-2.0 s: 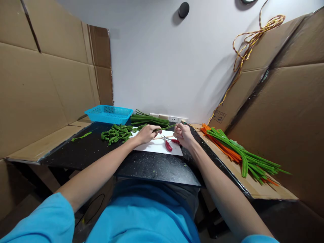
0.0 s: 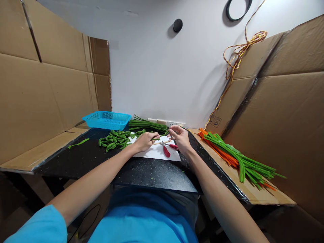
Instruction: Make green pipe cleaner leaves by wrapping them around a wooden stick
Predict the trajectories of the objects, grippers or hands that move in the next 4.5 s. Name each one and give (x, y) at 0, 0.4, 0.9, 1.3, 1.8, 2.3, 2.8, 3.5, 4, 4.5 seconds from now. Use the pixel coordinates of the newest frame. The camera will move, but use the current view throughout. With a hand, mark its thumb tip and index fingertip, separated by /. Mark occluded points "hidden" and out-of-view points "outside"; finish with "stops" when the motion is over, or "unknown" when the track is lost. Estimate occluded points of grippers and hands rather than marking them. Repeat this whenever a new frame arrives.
left hand: (156, 139)/(157, 142) (158, 140)/(155, 143) (160, 141)/(155, 145) (161, 143)/(157, 146) (159, 144)/(155, 146) (160, 142)/(155, 145) (157, 144)/(155, 146) (157, 143)/(155, 145) (157, 143)/(154, 144) (159, 142)/(155, 145)
right hand: (168, 130)/(171, 129) (170, 129)/(171, 130) (169, 130)/(169, 130) (172, 128)/(174, 129) (168, 129)/(168, 131) (165, 133)/(165, 134) (167, 131)/(168, 134) (164, 134)/(165, 136) (167, 131)/(168, 134) (165, 134)/(165, 134)

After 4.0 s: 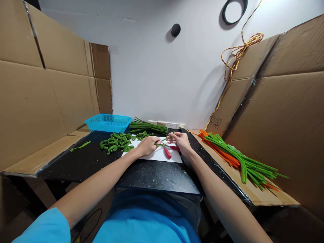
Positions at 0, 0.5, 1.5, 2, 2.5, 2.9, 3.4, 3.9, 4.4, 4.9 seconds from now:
thin green stem: (168, 138) (167, 135) (170, 136) (170, 135) (171, 132) (172, 132) (171, 132) (175, 133) (174, 134) (176, 137)
left hand: (158, 145)/(155, 146) (160, 144)/(156, 147) (158, 143)/(159, 147) (159, 143)/(160, 147) (160, 143)/(162, 141) (160, 143)/(162, 142) (160, 143)/(162, 145) (160, 143)/(162, 144) (159, 142)/(161, 142) (158, 143)/(161, 141)
right hand: (168, 133)/(169, 136) (165, 136)/(166, 135) (174, 129)/(176, 132) (163, 139)/(163, 140) (165, 135)/(167, 140) (164, 136)/(167, 139) (166, 136)/(166, 136) (165, 136)/(166, 137) (164, 137)/(165, 138) (164, 139)/(164, 140)

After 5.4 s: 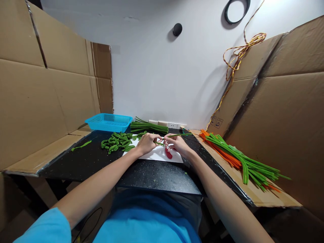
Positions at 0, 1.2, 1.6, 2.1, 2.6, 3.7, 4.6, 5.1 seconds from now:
thin green stem: (176, 136) (170, 136) (170, 136) (159, 138) (163, 137) (162, 141) stops
left hand: (160, 141)/(162, 140) (160, 142)/(160, 144) (158, 141)/(160, 141) (156, 141)/(159, 134) (162, 138)/(165, 135) (162, 140)/(162, 143) stops
right hand: (164, 139)/(164, 140) (173, 130)/(174, 136) (179, 131)/(179, 134) (175, 132)/(173, 133) (165, 137)/(163, 136) (164, 142)/(163, 143) (163, 143)/(164, 145) (162, 140)/(163, 144)

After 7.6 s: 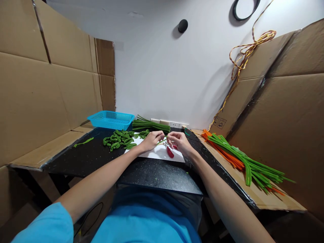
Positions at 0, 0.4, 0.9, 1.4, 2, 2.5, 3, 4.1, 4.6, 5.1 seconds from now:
thin green stem: (166, 138) (166, 138) (166, 139) (166, 139) (165, 139) (165, 139) (165, 138) (165, 136) (167, 135) (163, 129)
left hand: (165, 135)/(162, 141) (166, 135)/(162, 141) (168, 138)/(166, 141) (167, 140)/(167, 142) (166, 141)/(166, 144) (166, 140)/(165, 143) (165, 137)/(165, 140) (163, 137)/(165, 134) (166, 138)/(165, 141) (165, 133)/(163, 135)
right hand: (168, 136)/(167, 139) (168, 136)/(167, 140) (166, 137)/(167, 142) (166, 139)/(167, 144) (166, 140)/(167, 146) (164, 139)/(166, 145) (167, 136)/(167, 140) (168, 135)/(168, 137) (173, 133)/(171, 132) (171, 135)/(172, 127)

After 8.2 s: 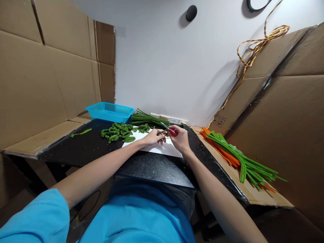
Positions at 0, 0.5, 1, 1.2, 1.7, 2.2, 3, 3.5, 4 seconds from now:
thin green stem: (163, 133) (165, 132) (168, 131) (168, 131) (167, 133) (167, 135) (168, 138) (168, 136) hidden
short green-wrapped stem: hidden hidden hidden hidden (169, 135) (167, 136) (165, 135) (166, 136) (162, 136)
left hand: (169, 135)/(167, 137) (163, 124)/(165, 134) (169, 132)/(168, 140) (170, 135)/(170, 140) (173, 139)/(170, 143) (171, 139)/(166, 140) (171, 141)/(167, 145) (173, 143)/(169, 148) (165, 131)/(163, 133)

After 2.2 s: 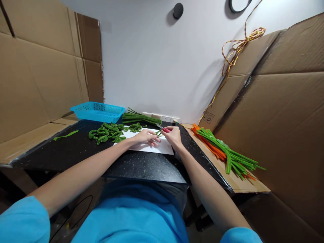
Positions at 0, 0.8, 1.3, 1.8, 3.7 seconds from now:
left hand: (162, 137)/(158, 138) (162, 139)/(159, 143) (164, 141)/(160, 146) (156, 129)/(154, 131) (161, 134)/(157, 136)

